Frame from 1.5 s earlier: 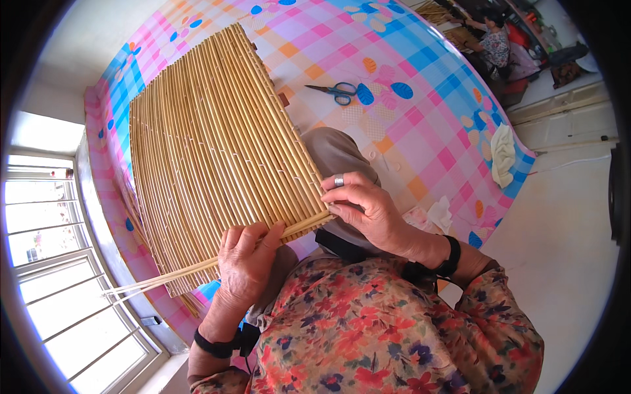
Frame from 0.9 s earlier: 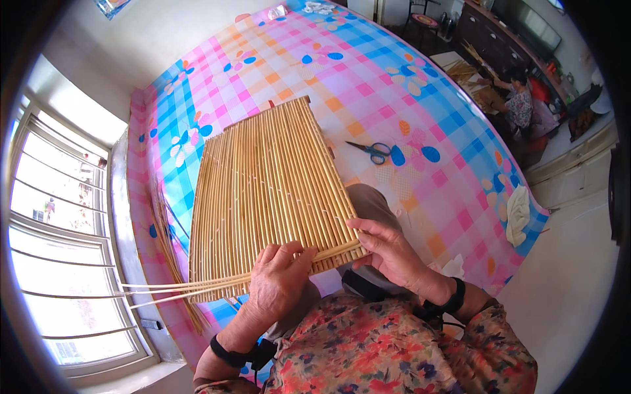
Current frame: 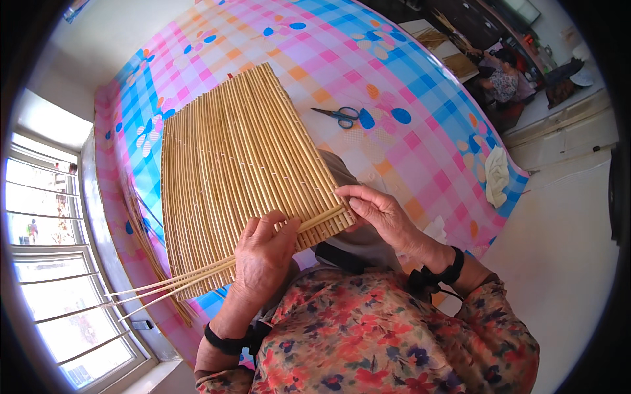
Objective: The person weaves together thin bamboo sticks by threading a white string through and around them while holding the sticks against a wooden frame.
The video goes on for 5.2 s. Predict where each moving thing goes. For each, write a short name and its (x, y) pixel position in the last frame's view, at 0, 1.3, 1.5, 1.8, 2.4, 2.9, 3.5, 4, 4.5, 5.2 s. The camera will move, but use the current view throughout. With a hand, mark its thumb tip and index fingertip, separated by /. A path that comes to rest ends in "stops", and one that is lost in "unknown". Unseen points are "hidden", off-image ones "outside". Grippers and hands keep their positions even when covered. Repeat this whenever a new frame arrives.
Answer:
left hand: (290, 241)/(297, 222) (278, 254)/(287, 233) (277, 255)/(287, 233) (277, 253)/(287, 233) (276, 254)/(290, 232) (277, 253)/(291, 232) (278, 253)/(291, 232) stops
right hand: (356, 198)/(336, 193) (355, 213)/(342, 207) (355, 219)/(340, 207) (360, 240)/(347, 214) (354, 238)/(345, 211) (355, 238)/(345, 212) (356, 237)/(346, 211) (360, 237)/(348, 210) (357, 237)/(348, 210) (349, 232)/(340, 217)

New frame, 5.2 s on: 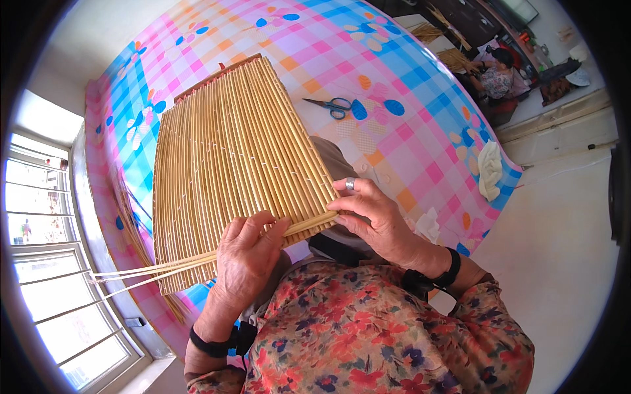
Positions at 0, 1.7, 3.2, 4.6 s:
left hand: (271, 244)/(283, 221) (286, 245)/(299, 220) (288, 248)/(302, 224) (283, 241)/(297, 216)
right hand: (339, 222)/(330, 206) (342, 198)/(332, 187) (331, 222)/(328, 212) (337, 211)/(327, 195)

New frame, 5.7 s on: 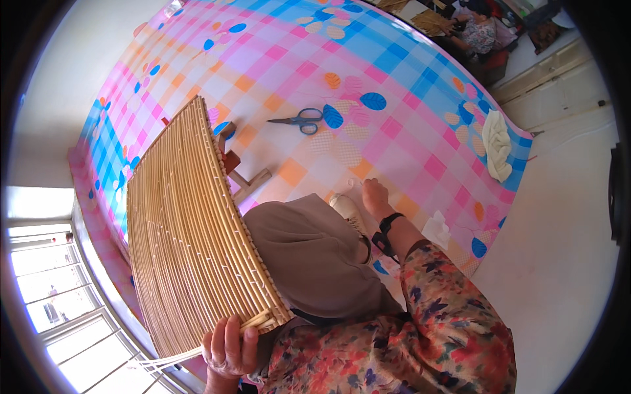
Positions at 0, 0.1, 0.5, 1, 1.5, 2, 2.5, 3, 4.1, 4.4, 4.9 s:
woven bamboo stick panel: (187, 227) (188, 229) (180, 240) (155, 270) (151, 265) (152, 264) (150, 270) (138, 273) (143, 269) (145, 269) (141, 274)
bunch of long thin bamboo sticks: (197, 352) (198, 352) (195, 350) (167, 351) (165, 350) (166, 352) (160, 349) (150, 355) (157, 360) stops
white string with needle: (357, 184) (356, 183) (349, 186) (291, 276) (291, 264) (286, 263) (280, 269) (265, 290) (274, 278) (275, 277) (264, 289)
left hand: (246, 331)/(247, 323) (248, 331)/(249, 323) (246, 321)/(246, 311) (215, 314)/(207, 293) (215, 317)/(201, 296) (218, 327)/(206, 308) (211, 319)/(201, 307) (194, 317)/(175, 306) (200, 323)/(182, 312) stops
right hand: (364, 188)/(367, 187) (365, 190)/(367, 189) (361, 177)/(363, 178) (299, 281)/(292, 270) (276, 286)/(257, 278) (279, 291)/(262, 284) (279, 293)/(256, 287) (253, 300)/(220, 295) (252, 297)/(232, 298) (247, 297)/(232, 294) (232, 298)/(222, 304)

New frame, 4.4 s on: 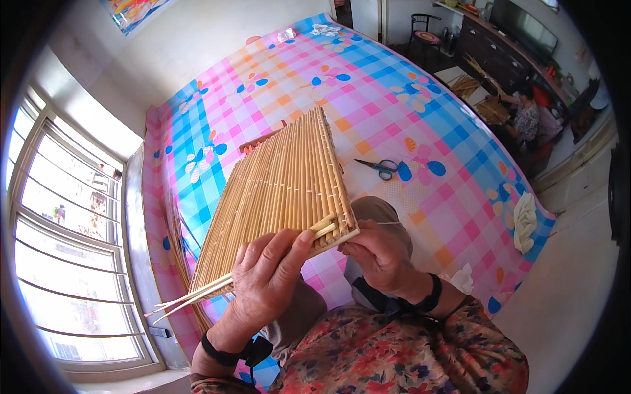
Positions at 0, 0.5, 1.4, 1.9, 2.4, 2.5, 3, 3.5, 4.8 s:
woven bamboo stick panel: (279, 195) (276, 196) (275, 198) (274, 200) (273, 203) (274, 203) (277, 204) (281, 205) (277, 211)
bunch of long thin bamboo sticks: (229, 279) (229, 280) (235, 286) (237, 283) (239, 283) (240, 284) (246, 283) (253, 283) (258, 286)
left hand: (294, 262)/(307, 231) (293, 261)/(304, 233) (298, 261)/(305, 232) (301, 265)/(309, 232) (304, 270)/(314, 234) (305, 269)/(315, 234) (311, 273)/(323, 238) (315, 276)/(330, 242) (325, 280)/(340, 252)
right hand: (346, 246)/(341, 237) (338, 241)/(340, 234) (343, 246)/(339, 235) (343, 246)/(342, 236) (344, 246)/(342, 237) (344, 244)/(342, 235) (352, 253)/(345, 238) (363, 257)/(348, 251) (366, 262)/(358, 239)

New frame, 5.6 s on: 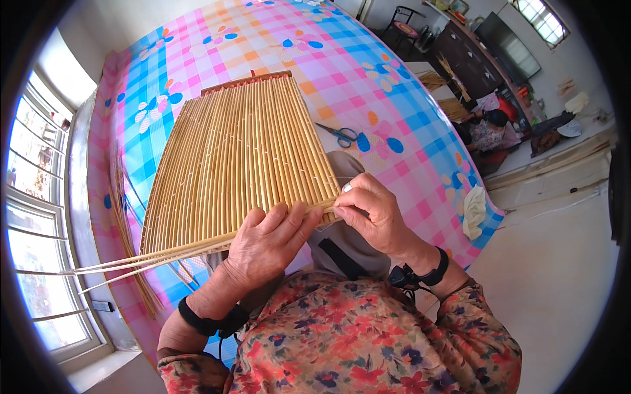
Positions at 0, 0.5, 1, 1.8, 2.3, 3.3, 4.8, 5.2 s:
bunch of long thin bamboo sticks: (217, 243) (210, 237) (205, 236) (208, 235) (202, 234) (204, 227) (207, 228) (211, 226)
white string with needle: (345, 180) (343, 173) (419, 181) (348, 205) (330, 230) (326, 243) (331, 233) (329, 234)
left hand: (294, 241)/(314, 209) (298, 237)/(317, 206) (300, 230)/(318, 200) (295, 229)/(315, 201) (292, 231)/(308, 206) (284, 219)/(288, 208) (284, 216)/(288, 208) (284, 223)/(286, 212)
right hand: (338, 211)/(342, 205) (357, 170)/(351, 176) (567, 61)/(548, 24) (358, 214)/(355, 217) (385, 208)/(368, 209) (335, 245)/(333, 240) (340, 238)/(340, 232) (335, 235)/(336, 230)

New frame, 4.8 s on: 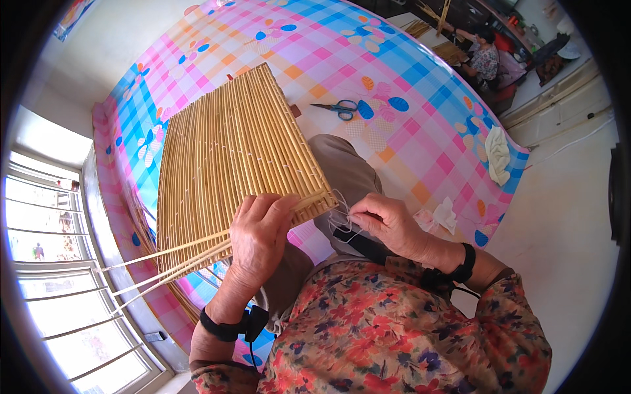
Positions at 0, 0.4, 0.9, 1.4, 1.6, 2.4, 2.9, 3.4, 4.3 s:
woven bamboo stick panel: (235, 165) (236, 166) (232, 164) (221, 163) stops
bunch of long thin bamboo sticks: (217, 245) (219, 242) (219, 248) (195, 248) (190, 247) (208, 254) (221, 256) (228, 243) (226, 250)
white string with needle: (343, 218) (342, 219) (341, 218) (345, 222) (342, 221) (340, 217) (340, 219) (339, 238) (338, 238)
left hand: (290, 213)/(291, 204) (292, 220)/(290, 208) (289, 217)/(284, 211) (267, 214)/(260, 209) (267, 208)/(261, 205) (282, 203)/(283, 183) (291, 214)/(288, 207) (282, 215)/(289, 190) (279, 219)/(285, 195)
right hand: (354, 220)/(353, 214) (348, 219)/(348, 213) (346, 212)/(346, 208) (329, 196)/(329, 189) (315, 180)/(316, 175) (325, 180)/(327, 176) (325, 179)/(324, 175) (324, 206)/(309, 189) (321, 211)/(299, 191)

